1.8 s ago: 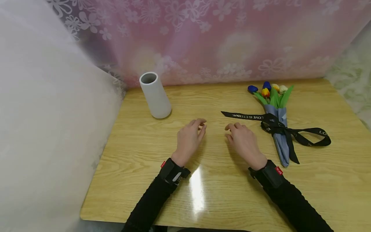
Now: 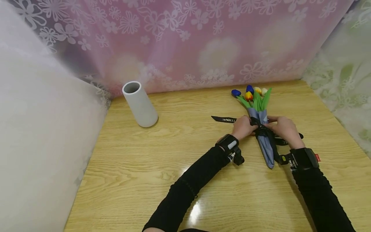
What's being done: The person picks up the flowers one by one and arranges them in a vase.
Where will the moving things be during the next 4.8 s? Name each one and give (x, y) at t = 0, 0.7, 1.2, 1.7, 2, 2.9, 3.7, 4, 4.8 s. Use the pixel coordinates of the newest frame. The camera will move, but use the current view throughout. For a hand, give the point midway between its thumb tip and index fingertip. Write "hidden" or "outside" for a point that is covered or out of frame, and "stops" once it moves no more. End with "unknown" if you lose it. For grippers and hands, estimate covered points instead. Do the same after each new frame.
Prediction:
bunch of tulips: (255, 100) (244, 103) (229, 104) (213, 105) (206, 106) (195, 105) stops
blue wrapping paper: (263, 138) (251, 141) (234, 143) (217, 145) (208, 146) (191, 145) (184, 144) stops
black printed ribbon: (261, 131) (250, 134) (235, 134) (219, 134) (212, 135) (198, 133) stops
left hand: (256, 126) (245, 129) (229, 129) (214, 130) (207, 131) (192, 127) (198, 127) (195, 126) (178, 124)
right hand: (268, 120) (255, 123) (239, 124) (224, 125) (217, 126) (206, 121) (207, 143) (209, 141) (232, 136)

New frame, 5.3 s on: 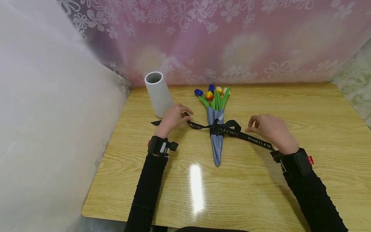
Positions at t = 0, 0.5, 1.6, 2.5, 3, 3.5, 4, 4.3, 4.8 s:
left hand: (195, 117) (217, 126) (173, 127) (161, 121) (220, 127) (220, 131) (211, 127) (220, 125) (200, 126)
right hand: (248, 130) (229, 132) (244, 133) (266, 125) (228, 128) (228, 131) (234, 129) (225, 129) (237, 134)

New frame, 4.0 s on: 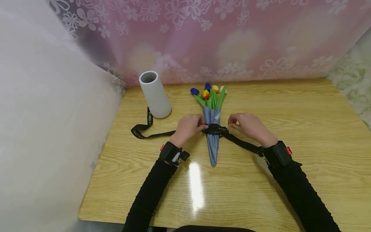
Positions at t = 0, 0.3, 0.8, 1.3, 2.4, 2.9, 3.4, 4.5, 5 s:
left hand: (207, 126) (217, 124) (196, 125) (211, 122) (212, 122) (184, 128) (168, 125) (177, 132) (207, 126)
right hand: (231, 127) (222, 128) (233, 133) (220, 127) (216, 132) (246, 130) (259, 124) (294, 136) (229, 124)

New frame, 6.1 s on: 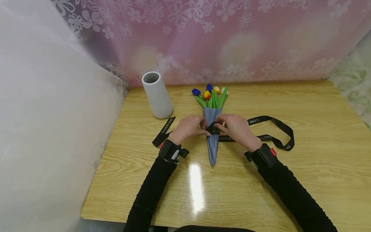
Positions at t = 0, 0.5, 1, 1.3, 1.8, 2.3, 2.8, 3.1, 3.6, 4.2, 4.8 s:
black printed ribbon: (213, 129) (215, 126) (216, 124) (214, 122) (224, 124) (220, 121) (226, 116) (222, 123) (241, 118) (248, 127) (231, 130)
left hand: (211, 130) (214, 121) (212, 130) (214, 116) (216, 130) (216, 114) (221, 126) (221, 116) (227, 126) (227, 131) (225, 129)
right hand: (218, 125) (214, 123) (219, 113) (215, 123) (223, 111) (218, 117) (230, 103) (223, 122) (261, 103) (296, 108) (239, 127)

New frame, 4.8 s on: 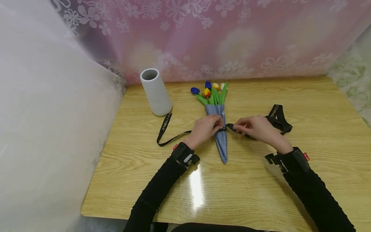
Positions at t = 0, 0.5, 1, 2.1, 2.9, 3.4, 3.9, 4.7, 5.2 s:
black printed ribbon: (230, 127) (225, 127) (224, 124) (219, 120) (217, 119) (218, 121) (202, 131) stops
left hand: (224, 127) (223, 126) (224, 123) (221, 118) (203, 111) (211, 118) (167, 115) (138, 132) (214, 101)
right hand: (239, 125) (228, 130) (225, 124) (226, 126) (233, 127) (229, 128) (236, 125) (247, 133) (232, 118)

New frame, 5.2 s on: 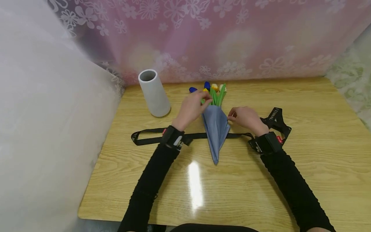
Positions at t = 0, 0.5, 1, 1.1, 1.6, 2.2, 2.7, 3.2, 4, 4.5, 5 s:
blue wrapping paper: (216, 131) (218, 130) (217, 129) (216, 128) (209, 130) (206, 129) (205, 135) (207, 135) (211, 144) stops
left hand: (212, 102) (220, 109) (212, 106) (211, 102) (208, 87) (204, 132) (194, 137) (190, 139) (185, 145) (189, 144) (187, 152)
right hand: (231, 119) (232, 120) (233, 113) (232, 112) (213, 109) (199, 145) (223, 129) (241, 133) (255, 165) (246, 140) (244, 153)

